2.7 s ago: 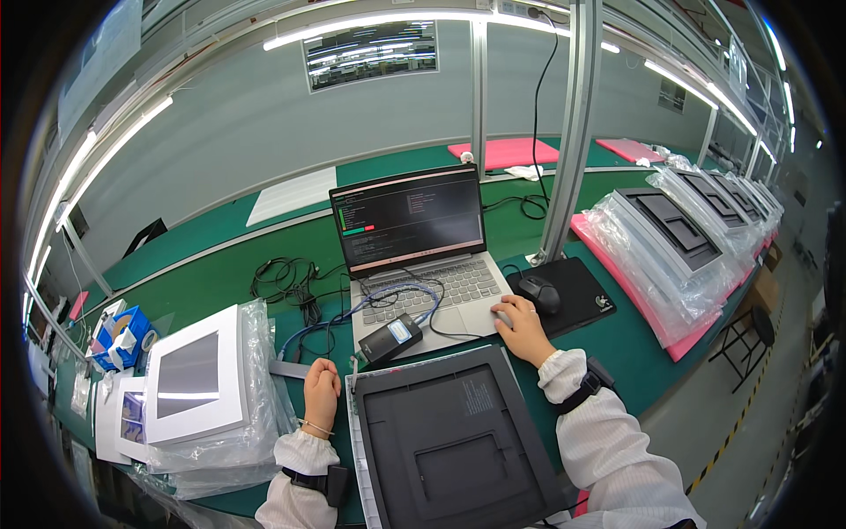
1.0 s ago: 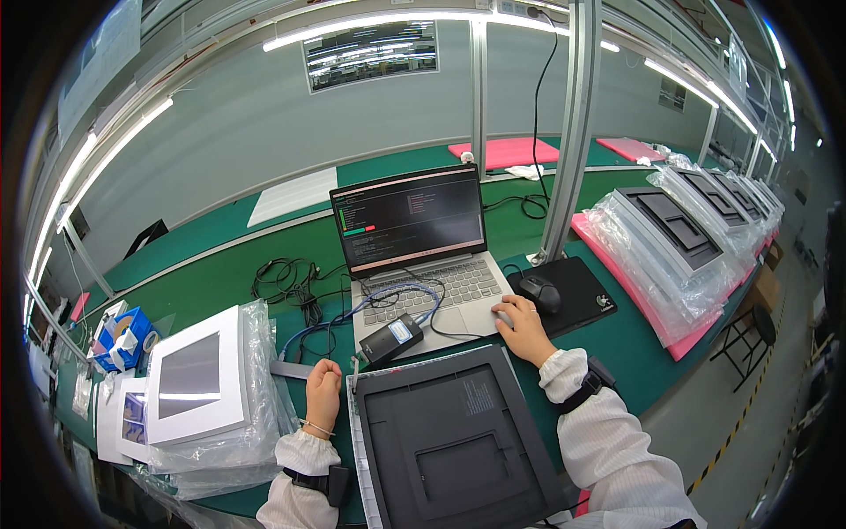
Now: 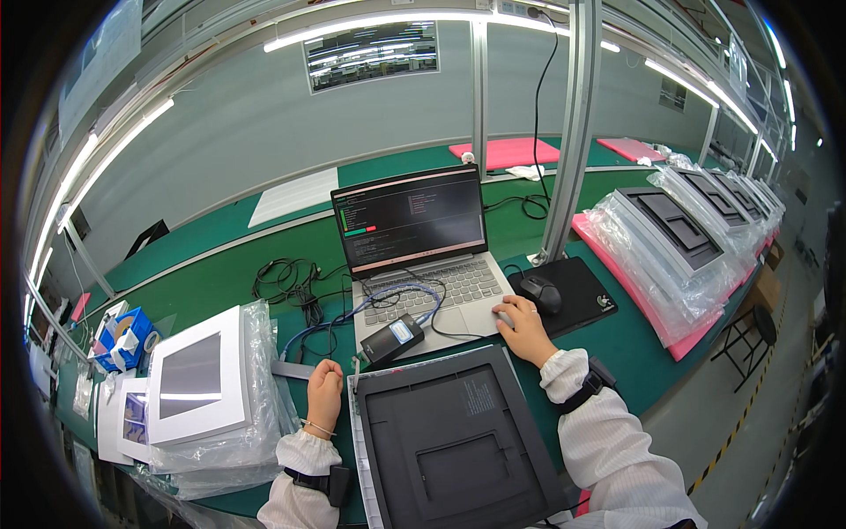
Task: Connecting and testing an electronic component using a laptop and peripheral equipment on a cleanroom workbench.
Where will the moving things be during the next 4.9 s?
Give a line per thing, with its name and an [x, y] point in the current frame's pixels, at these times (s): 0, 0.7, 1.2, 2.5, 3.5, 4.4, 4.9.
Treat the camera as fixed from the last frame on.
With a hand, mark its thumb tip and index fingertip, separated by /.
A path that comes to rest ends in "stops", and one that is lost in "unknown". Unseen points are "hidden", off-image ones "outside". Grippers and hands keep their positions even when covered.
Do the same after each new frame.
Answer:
left hand: [337, 374]/[340, 374] [328, 375]/[333, 371] [328, 371]/[334, 371] [294, 367]/[298, 372] [300, 364]/[304, 367] stops
right hand: [500, 324]/[498, 311] [499, 325]/[497, 311] [500, 324]/[498, 310] [515, 306]/[523, 305] [511, 313]/[518, 313] stops

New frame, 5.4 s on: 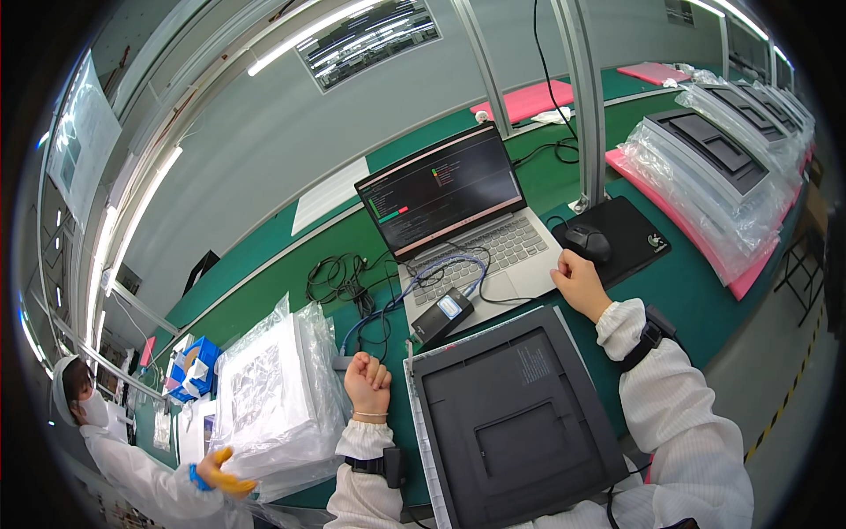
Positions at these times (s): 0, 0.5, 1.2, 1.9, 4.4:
right hand: [554, 273]/[567, 274] [556, 273]/[567, 275] [554, 272]/[567, 276] [555, 272]/[573, 277] [542, 276]/[561, 293]

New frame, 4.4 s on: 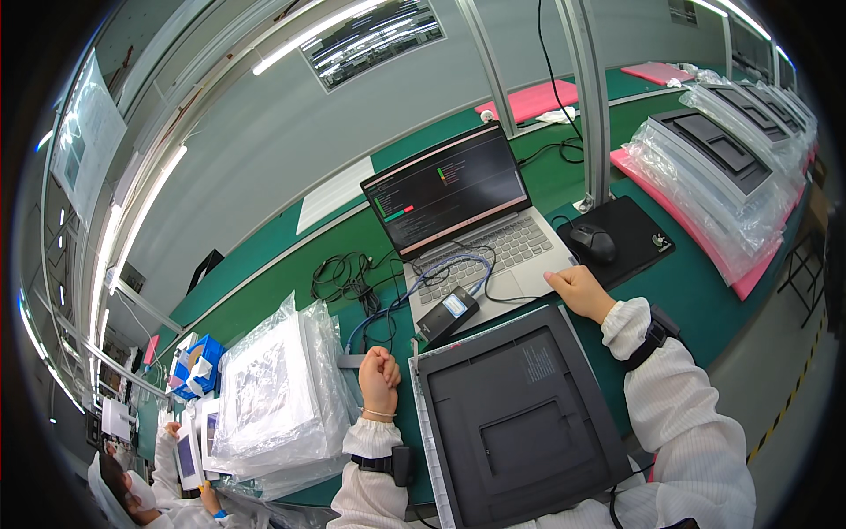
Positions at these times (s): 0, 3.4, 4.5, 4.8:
left hand: [380, 354]/[384, 356] [382, 355]/[386, 357] [379, 433]/[384, 440] outside

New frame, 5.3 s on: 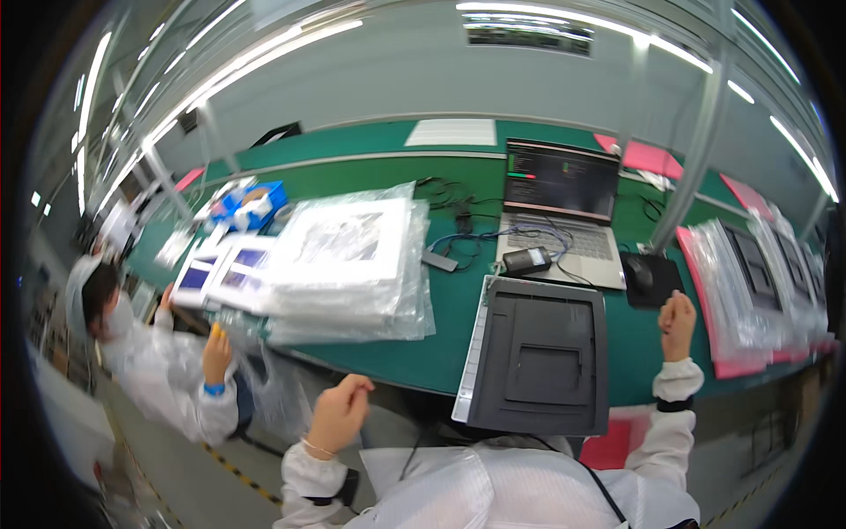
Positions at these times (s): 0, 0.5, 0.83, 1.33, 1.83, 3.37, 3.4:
left hand: [361, 393]/[367, 389] [446, 363]/[450, 346] [433, 351]/[437, 335] [424, 343]/[430, 334] [419, 343]/[426, 337] [426, 346]/[433, 348] [426, 346]/[433, 348]
right hand: [676, 293]/[674, 312] [684, 463]/[669, 478] [629, 438]/[623, 443] [558, 467]/[560, 468] [541, 462]/[544, 463] [539, 472]/[543, 469] [537, 473]/[541, 469]

